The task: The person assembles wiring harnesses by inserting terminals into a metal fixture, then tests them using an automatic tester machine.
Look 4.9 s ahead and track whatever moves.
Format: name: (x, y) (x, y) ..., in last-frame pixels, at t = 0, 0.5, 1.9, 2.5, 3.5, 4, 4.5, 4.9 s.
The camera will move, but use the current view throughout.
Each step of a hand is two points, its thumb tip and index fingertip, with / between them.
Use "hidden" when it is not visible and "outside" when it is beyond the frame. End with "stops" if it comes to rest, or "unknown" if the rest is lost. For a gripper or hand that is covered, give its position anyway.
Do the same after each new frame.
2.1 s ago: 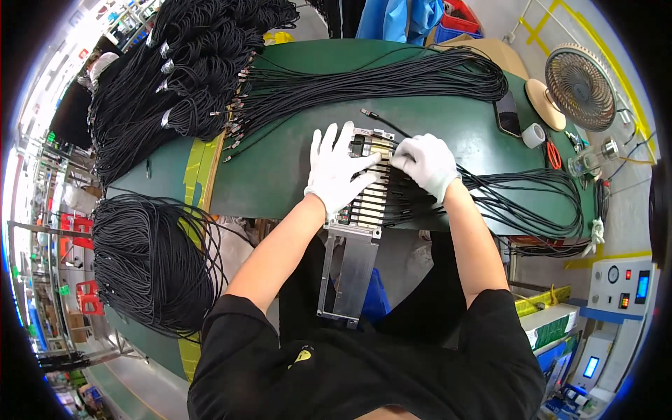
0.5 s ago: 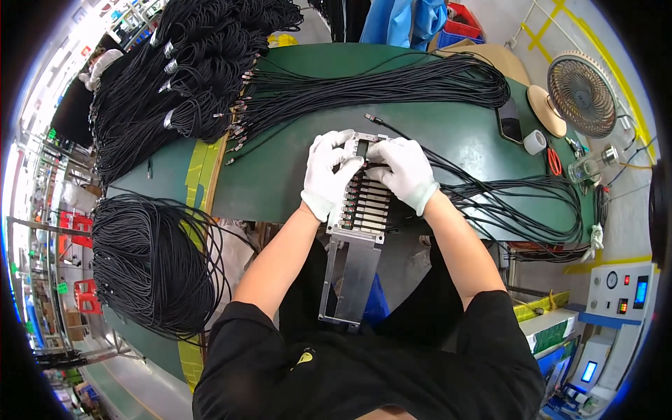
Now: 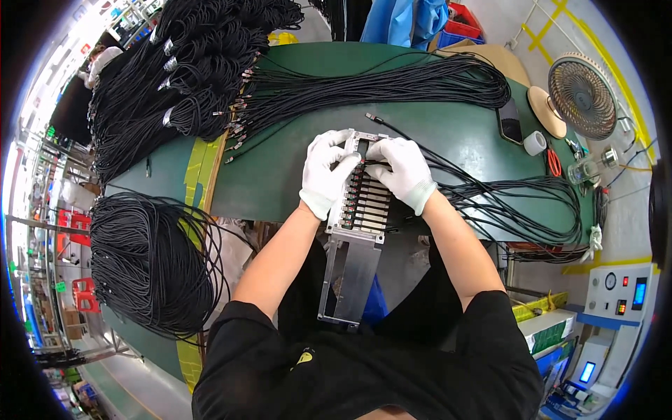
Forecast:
black cable with metal plug: (397, 130) (397, 130) (397, 130) (397, 130) (397, 130) (397, 130) (397, 133) (401, 148)
left hand: (358, 161)/(351, 161) (342, 152)/(333, 160) (375, 176)/(378, 155) (349, 152)/(343, 144) (347, 148)/(344, 141) (349, 151)/(347, 142) (376, 168)/(378, 152) (351, 146)/(345, 132)
right hand: (368, 170)/(371, 159) (392, 162)/(393, 156) (400, 152)/(406, 148) (390, 161)/(393, 152) (400, 152)/(400, 148) (402, 152)/(403, 151) (410, 144)/(416, 140) (407, 152)/(408, 146)

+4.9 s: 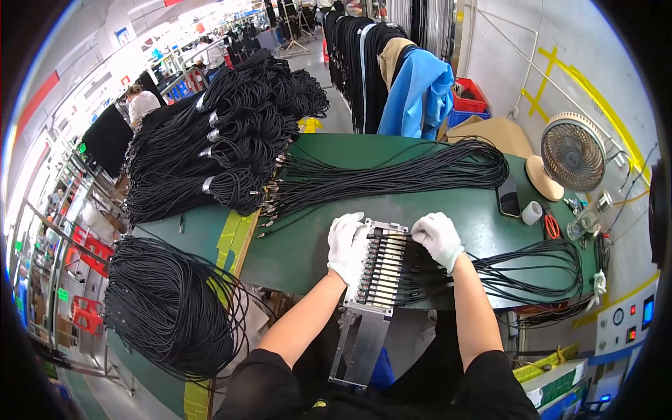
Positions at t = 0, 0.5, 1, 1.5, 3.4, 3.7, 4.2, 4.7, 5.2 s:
metal fixture with black cables: (380, 269) (380, 269) (380, 269) (380, 269) (383, 258) (383, 264) (396, 260) (391, 260) (359, 255)
black cable with metal plug: (408, 235) (397, 244) (403, 235) (408, 231) hidden hidden hidden hidden hidden
left hand: (367, 232)/(362, 220) (375, 238)/(373, 233) (363, 229)/(357, 229) (363, 228)/(361, 223) (364, 213)/(366, 201) (382, 227)/(383, 208) (394, 231)/(390, 214) (390, 234)/(383, 220) (361, 223)/(365, 209)
right hand: (416, 236)/(416, 231) (381, 245)/(386, 239) (406, 236)/(408, 232) (415, 232)/(417, 232) (406, 246)/(406, 227) (415, 256)/(417, 245) (452, 245)/(446, 238) (452, 254)/(446, 243) (484, 320)/(478, 315)

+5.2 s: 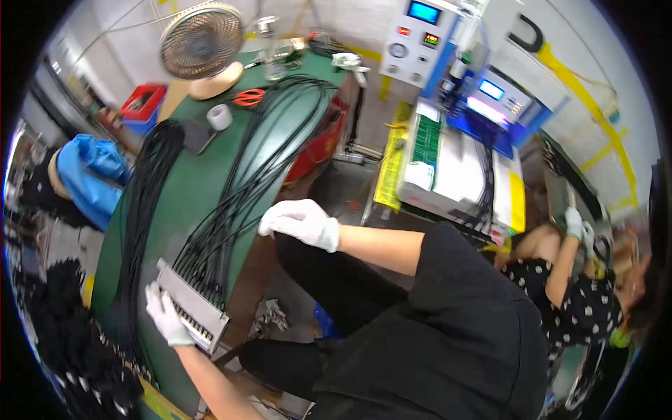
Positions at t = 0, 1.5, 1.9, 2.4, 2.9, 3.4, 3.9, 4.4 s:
metal fixture with black cables: (485, 113) (485, 113) (485, 113) (485, 113) (485, 113) (485, 113) (485, 113) (496, 152)
left hand: (163, 295)/(154, 285) (351, 247)/(356, 236) (382, 260)/(390, 251) (374, 258)/(388, 252) (371, 261)/(387, 253) (372, 263)/(388, 253) (373, 263)/(387, 251) (463, 245)/(471, 255)
right hand: (272, 224)/(265, 229) (478, 170)/(478, 174) (474, 174)/(474, 178) (474, 173)/(474, 178) (475, 173)/(475, 177) (476, 173)/(475, 177) (476, 176)/(475, 181) (473, 256)/(469, 253)

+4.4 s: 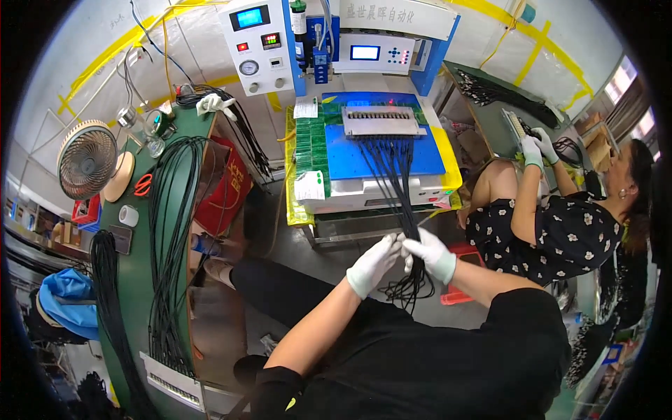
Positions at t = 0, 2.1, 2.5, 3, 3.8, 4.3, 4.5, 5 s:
metal fixture with black cables: (173, 383) (173, 383) (173, 383) (173, 383) (187, 353) (191, 349) (182, 337) (384, 95)
metal fixture with black cables: (382, 122) (189, 414) (189, 419) outside stops
left hand: (387, 236)/(406, 238) (245, 419)/(238, 405) (259, 408)/(249, 398) outside (164, 310)/(164, 299) (180, 304)/(187, 297) (208, 306)/(225, 304) (383, 237)/(383, 231)
right hand: (403, 243)/(400, 239) (160, 391)/(162, 377) (127, 321)/(126, 312) (207, 269)/(167, 268) (131, 324)/(126, 314) (153, 364)/(155, 341) (139, 335)/(147, 313) (440, 76)/(430, 85)

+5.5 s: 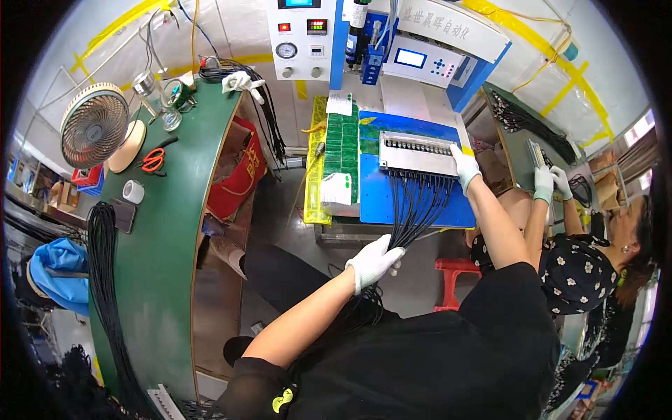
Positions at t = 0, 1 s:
right hand: (450, 146)/(449, 148) (449, 150)/(453, 161)

